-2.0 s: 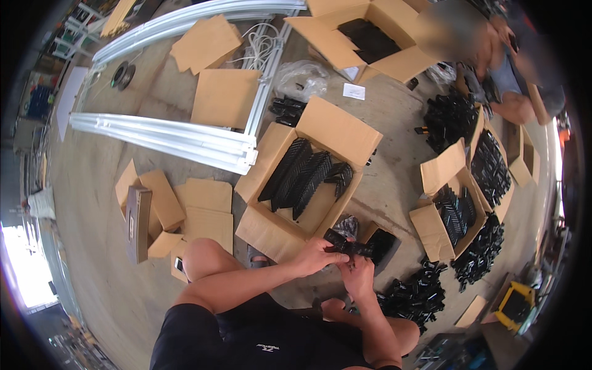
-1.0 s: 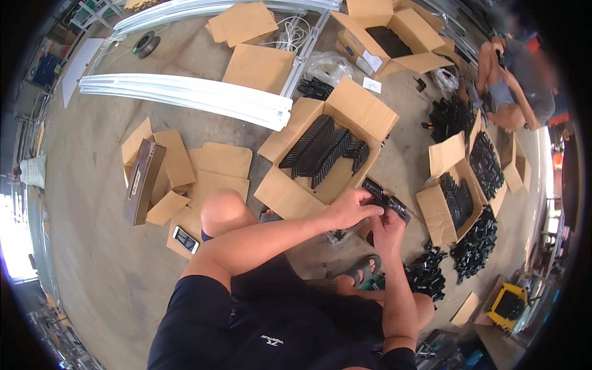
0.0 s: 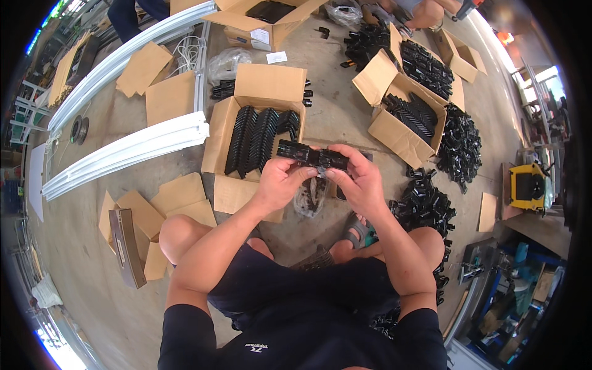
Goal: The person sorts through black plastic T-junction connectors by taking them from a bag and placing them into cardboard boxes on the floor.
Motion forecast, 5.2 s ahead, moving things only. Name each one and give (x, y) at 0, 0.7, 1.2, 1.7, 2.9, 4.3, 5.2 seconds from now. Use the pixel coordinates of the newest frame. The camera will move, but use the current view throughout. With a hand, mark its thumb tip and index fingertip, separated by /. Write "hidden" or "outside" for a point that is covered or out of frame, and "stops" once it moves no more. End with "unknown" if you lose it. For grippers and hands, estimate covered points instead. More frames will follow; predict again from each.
black T-junction connector: (313, 157) (314, 150) (309, 146) (303, 145) (308, 142) (310, 140) (272, 112)
left hand: (314, 170)/(319, 154) (318, 166)/(309, 127) (310, 164)/(302, 129) (299, 157)/(293, 115) (304, 156)/(298, 115) (305, 153)/(303, 122) (268, 121)/(266, 113)
right hand: (328, 172)/(330, 150) (322, 166)/(319, 152) (326, 151)/(322, 146) (349, 181)/(352, 180) (349, 144)/(347, 140) (335, 136)/(333, 126) (306, 198)/(306, 195)

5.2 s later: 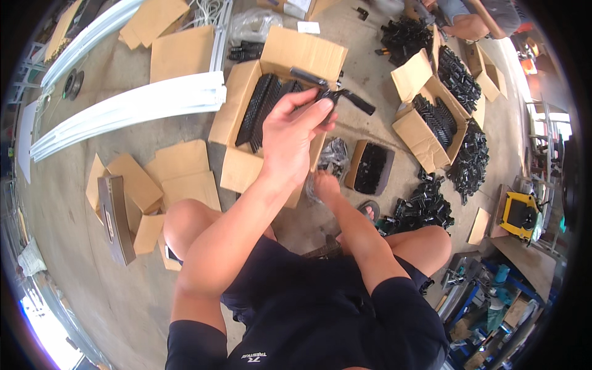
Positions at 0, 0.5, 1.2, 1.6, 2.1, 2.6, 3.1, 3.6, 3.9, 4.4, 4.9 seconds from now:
black T-junction connector: (331, 95) (329, 88) (351, 94) (344, 89) (349, 92) (354, 95) (354, 97) (357, 99) (357, 99) stops
left hand: (326, 104)/(322, 93) (318, 94)/(316, 86) (341, 101)/(335, 91) (336, 97)/(332, 87) (340, 100)/(335, 92) (347, 103)/(343, 94) (348, 106)/(341, 96) (350, 110)/(345, 98) (350, 111)/(345, 98) (349, 111)/(343, 101) (352, 113)/(347, 103)
right hand: (317, 181)/(318, 178) (344, 148)/(343, 144) (366, 99)/(361, 98) (358, 101)/(357, 92) (359, 103)/(359, 94) (366, 104)/(362, 99) (367, 104)/(363, 100) (369, 110)/(366, 104) stops

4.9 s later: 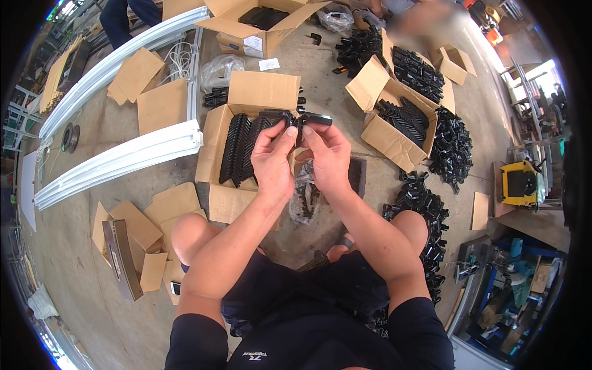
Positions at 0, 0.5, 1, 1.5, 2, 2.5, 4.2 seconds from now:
black T-junction connector: (297, 122) (301, 121) (304, 121) (303, 120) (305, 121) (304, 127) (287, 132)
left hand: (292, 131)/(287, 124) (293, 131)/(289, 124) (299, 130)/(294, 123) (298, 129)/(293, 123) (301, 131)/(296, 125) (288, 127)/(297, 124) (284, 131)/(280, 114)
right hand: (308, 127)/(305, 125) (311, 126)/(308, 127) (314, 125)/(312, 125) (315, 125)/(312, 124) (318, 123)/(315, 125) (325, 135)/(327, 107) (339, 120)/(336, 111)

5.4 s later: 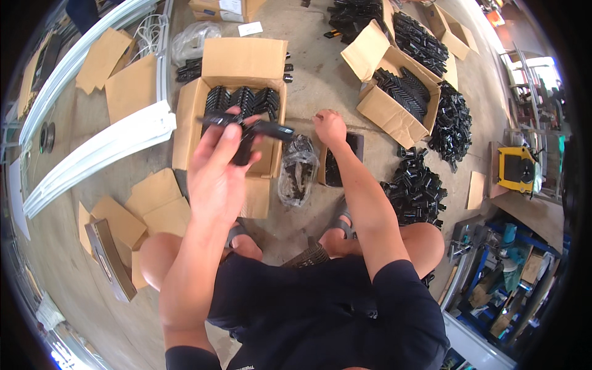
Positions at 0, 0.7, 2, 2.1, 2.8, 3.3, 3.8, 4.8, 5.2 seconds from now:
black T-junction connector: (248, 132) (260, 130) hidden hidden hidden hidden hidden hidden hidden
stack of black connector plates: hidden hidden outside outside outside outside outside (313, 114) (316, 127)
small box of black screws: (340, 159) (344, 167) (337, 172) stops
left hand: (231, 127)/(237, 112) (253, 124)/(253, 114) outside outside (242, 10)/outside (245, 5)/outside outside (324, 146)/(324, 124) (264, 97)/(253, 72)
right hand: (315, 117)/(319, 115) (295, 155)/(304, 148) (304, 69)/(322, 61) (304, 76)/(323, 67) (305, 76)/(324, 67) (305, 75)/(323, 67) (302, 72)/(319, 66) (304, 70)/(324, 60) (313, 114)/(315, 116)

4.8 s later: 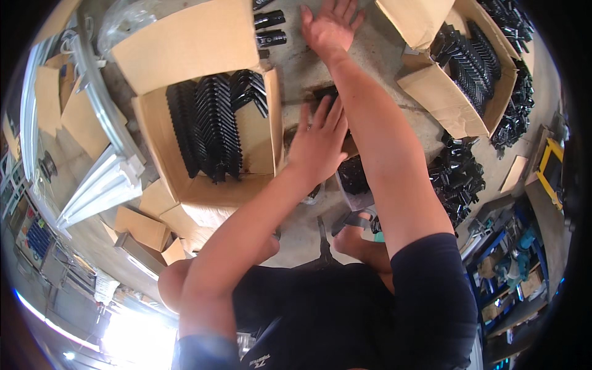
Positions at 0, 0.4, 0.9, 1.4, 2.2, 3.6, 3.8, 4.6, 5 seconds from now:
black T-junction connector: hidden hidden hidden hidden (299, 282) (302, 306) (305, 306) (290, 308) (304, 301)
stack of black connector plates: (326, 100) (341, 128) stops
left hand: (343, 147)/(344, 113) (207, 323)/(167, 293) (118, 348)/(116, 326) (79, 333)/(89, 327) (310, 283)/(305, 267) (288, 313)/(300, 275) (289, 317)/(294, 261) (277, 322)/(276, 309) (290, 312)/(280, 302)
right hand: (308, 10)/outside (327, 98)/(330, 98) (285, 170)/(289, 163) (232, 160)/(231, 148) (310, 303)/(304, 288) (325, 317)/(317, 316) (335, 321)/(326, 320) (292, 305)/(304, 291) (305, 306)/(316, 272)

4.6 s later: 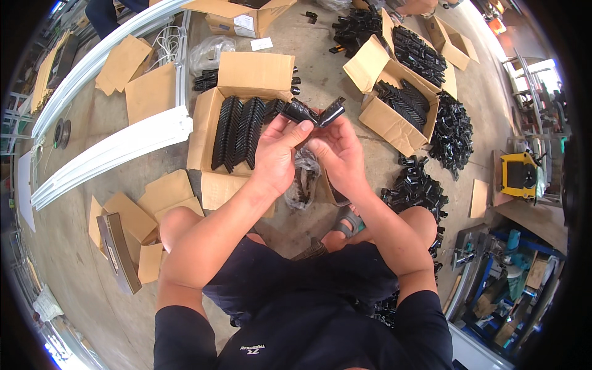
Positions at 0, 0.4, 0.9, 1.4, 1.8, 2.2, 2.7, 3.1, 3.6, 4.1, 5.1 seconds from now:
black T-junction connector: (313, 116) (319, 118) (315, 115) (305, 116) (292, 107) (258, 91) (267, 97) (278, 101) (284, 106) (308, 143) (331, 267)
single black connector plate: hidden hidden hidden hidden hidden hidden hidden (336, 133) (327, 90) (328, 156) (339, 261)
left hand: (306, 123)/(307, 110) (312, 125)/(307, 116) (315, 135)/(317, 121) (318, 139)/(320, 130) (292, 117)/(296, 109) (252, 96)/(257, 85) (260, 100)/(267, 91) (261, 94)/(277, 94) (284, 107)/(289, 95) (311, 155)/(317, 135) (309, 273)/(343, 252)
right hand: (309, 142)/(319, 113) (319, 136)/(323, 110) (332, 138)/(335, 105) (345, 127)/(352, 104) outside (288, 126)/(279, 121) (325, 129)/(326, 125) (333, 137)/(331, 128) (333, 112)/(332, 94) (325, 174)/(326, 141) (365, 292)/(331, 254)

